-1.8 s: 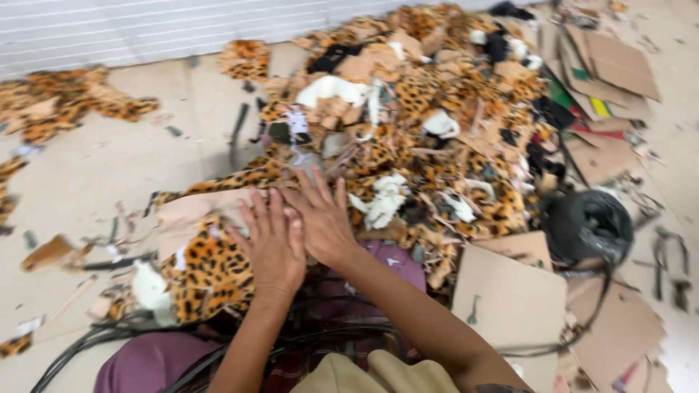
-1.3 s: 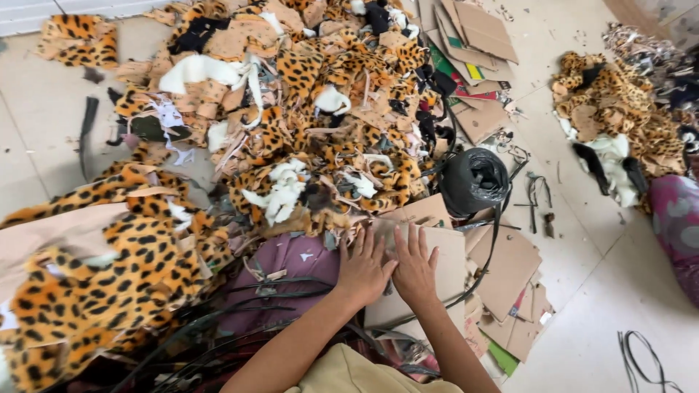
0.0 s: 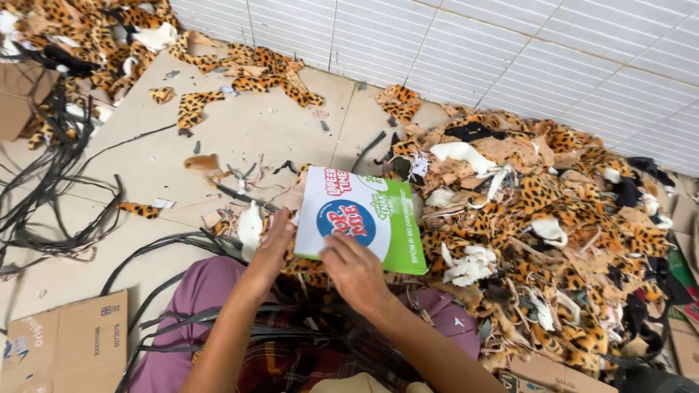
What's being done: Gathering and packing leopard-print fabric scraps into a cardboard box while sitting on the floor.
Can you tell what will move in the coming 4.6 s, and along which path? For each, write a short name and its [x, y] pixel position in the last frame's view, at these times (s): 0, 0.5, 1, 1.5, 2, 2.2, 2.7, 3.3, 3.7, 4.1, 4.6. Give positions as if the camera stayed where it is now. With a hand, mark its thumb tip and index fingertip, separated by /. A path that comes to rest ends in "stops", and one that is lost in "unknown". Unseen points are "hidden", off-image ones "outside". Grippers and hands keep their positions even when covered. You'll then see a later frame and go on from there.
green and white printed cardboard sheet: [360, 221] [352, 216] [338, 220] [341, 222] [344, 220] [341, 218] [338, 218] [338, 219] stops
black plastic tying strap: [367, 151] [367, 151] [367, 151] [367, 151] [364, 154] [363, 157] [354, 167] [352, 194] stops
left hand: [290, 223]/[286, 207] [331, 209]/[316, 191] [335, 225]/[323, 204] [344, 225]/[328, 201] [354, 226]/[338, 196] [355, 226]/[336, 195] [357, 231]/[337, 199] [347, 210]/[345, 186] [345, 213]/[352, 200] stops
right hand: [320, 254]/[323, 254] [336, 209]/[337, 192] [331, 220]/[326, 202] [331, 221]/[331, 199] [362, 170]/[350, 170] [352, 168]/[348, 171] [346, 157]/[352, 149] [347, 199]/[343, 193] [352, 216]/[348, 212] [324, 364]/[315, 366] [319, 337]/[323, 323]

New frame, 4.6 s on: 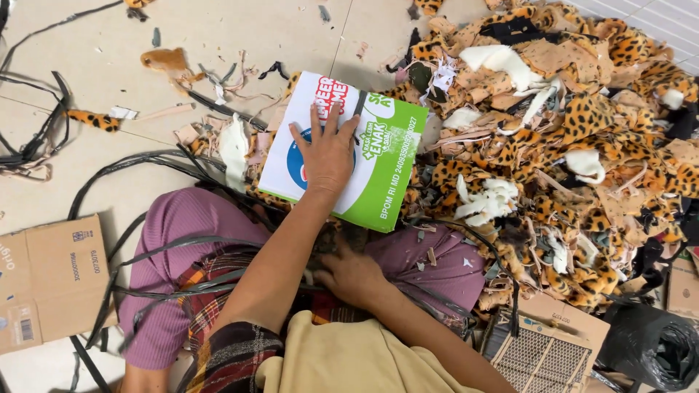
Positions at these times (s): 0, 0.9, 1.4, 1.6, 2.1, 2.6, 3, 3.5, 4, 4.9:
green and white printed cardboard sheet: [344, 151] [342, 156] [340, 152] [339, 154] [340, 162] [339, 168] stops
black plastic tying strap: [358, 111] [356, 111] [356, 115] [321, 240] [320, 266] [347, 142] [346, 139] [350, 140] [351, 139] [359, 126]
left hand: [351, 136]/[356, 121] [347, 139]/[353, 124] [346, 139]/[355, 123] [345, 141]/[355, 125] [343, 144]/[352, 127] [335, 134]/[344, 125] [338, 140]/[347, 129] [347, 141]/[347, 131] [346, 136]/[348, 133] [352, 142]/[353, 142]
right hand: [315, 273]/[320, 258] [325, 250]/[322, 253] [343, 246]/[335, 239] [330, 245]/[320, 243] [334, 262]/[330, 260] [349, 141]/[350, 120] [347, 138]/[349, 129] [347, 142]/[348, 146] [349, 146]/[353, 146] [401, 64]/[397, 67]

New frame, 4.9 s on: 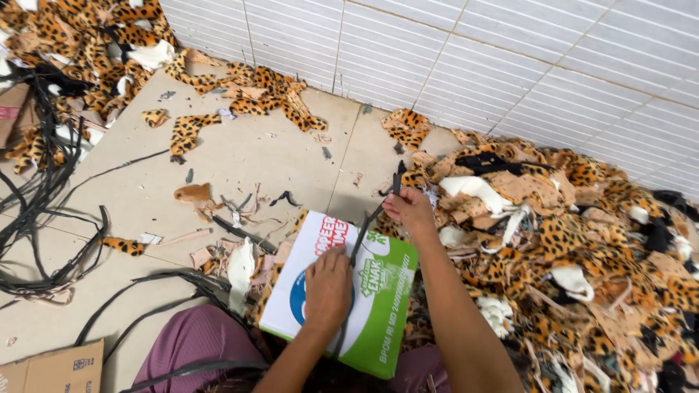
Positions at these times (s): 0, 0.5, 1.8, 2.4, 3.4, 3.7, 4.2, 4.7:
black plastic tying strap: [356, 249] [352, 252] [346, 268] [353, 277] [357, 274] [356, 276] [359, 273] [368, 267]
left hand: [350, 266]/[351, 264] [350, 262]/[350, 262] [340, 286]/[340, 259] [330, 280]/[339, 265] [352, 281]/[359, 274] [351, 280]/[358, 273] [355, 285]/[356, 268] [359, 284]/[364, 292]
right hand: [391, 196]/[388, 198] [374, 212]/[370, 209] [346, 268]/[351, 240] [358, 267]/[363, 264] [354, 267]/[361, 266] [352, 272]/[358, 268] [356, 269]/[362, 266] [371, 249]/[376, 252]

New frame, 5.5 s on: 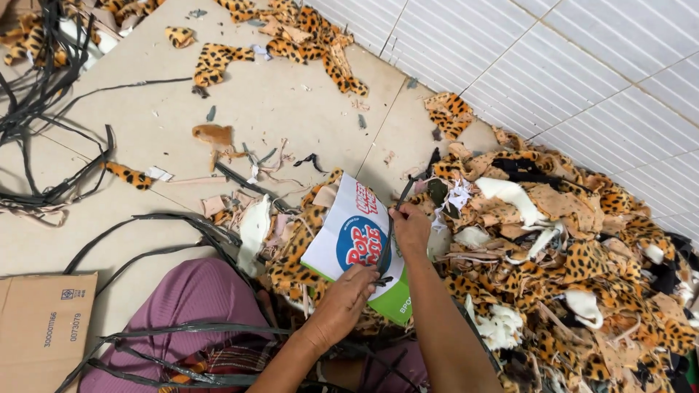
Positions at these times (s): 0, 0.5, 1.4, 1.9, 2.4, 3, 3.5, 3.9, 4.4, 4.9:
green and white printed cardboard sheet: [358, 249] [351, 254] [351, 274] [350, 275] [346, 272] stops
stack of leopard-print fabric pieces: [341, 260] [344, 260] [349, 270] [350, 272] [346, 270] stops
black plastic tying strap: [388, 247] [374, 249] [361, 276] [360, 285] [365, 283] [362, 281] [359, 277] [359, 277] [357, 285] [362, 276]
left hand: [373, 285]/[381, 279] [316, 244]/[325, 254] [362, 226]/[372, 231] [331, 324]/[335, 290] [363, 298]/[359, 283] [363, 293]/[359, 283] [359, 286]/[358, 283] [356, 284]/[356, 285] [354, 281]/[354, 280] [363, 279]/[363, 276]
right hand: [392, 210]/[397, 221] [412, 243]/[408, 246] [361, 314]/[360, 314] [381, 311]/[350, 284] [370, 299]/[358, 247] [373, 288]/[372, 234] [379, 271]/[376, 245] [366, 263]/[366, 264] [368, 305]/[366, 315] [365, 293]/[369, 301]

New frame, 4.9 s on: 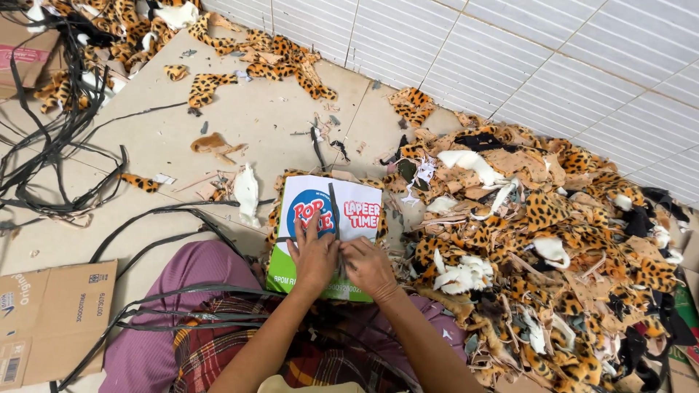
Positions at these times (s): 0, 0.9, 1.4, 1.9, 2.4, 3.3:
right hand: [341, 254]/[344, 259] [344, 230]/[344, 227] [347, 240]/[343, 239] [339, 246]/[338, 240] [347, 241]/[347, 245] [355, 246]/[360, 238]

